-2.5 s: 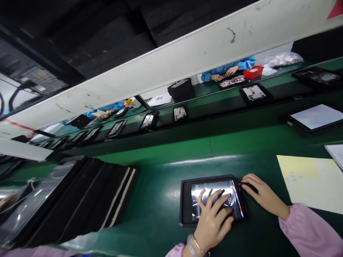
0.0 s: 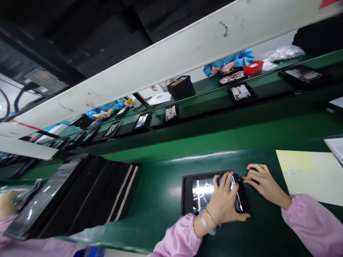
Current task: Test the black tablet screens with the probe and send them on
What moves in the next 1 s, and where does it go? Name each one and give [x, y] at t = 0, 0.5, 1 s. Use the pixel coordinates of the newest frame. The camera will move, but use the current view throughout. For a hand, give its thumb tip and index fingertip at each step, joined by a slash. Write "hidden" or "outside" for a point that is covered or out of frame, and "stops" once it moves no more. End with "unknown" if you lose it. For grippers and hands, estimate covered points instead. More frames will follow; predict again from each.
left hand: [252, 221]/[239, 185] [254, 223]/[240, 187] [245, 215]/[235, 182]

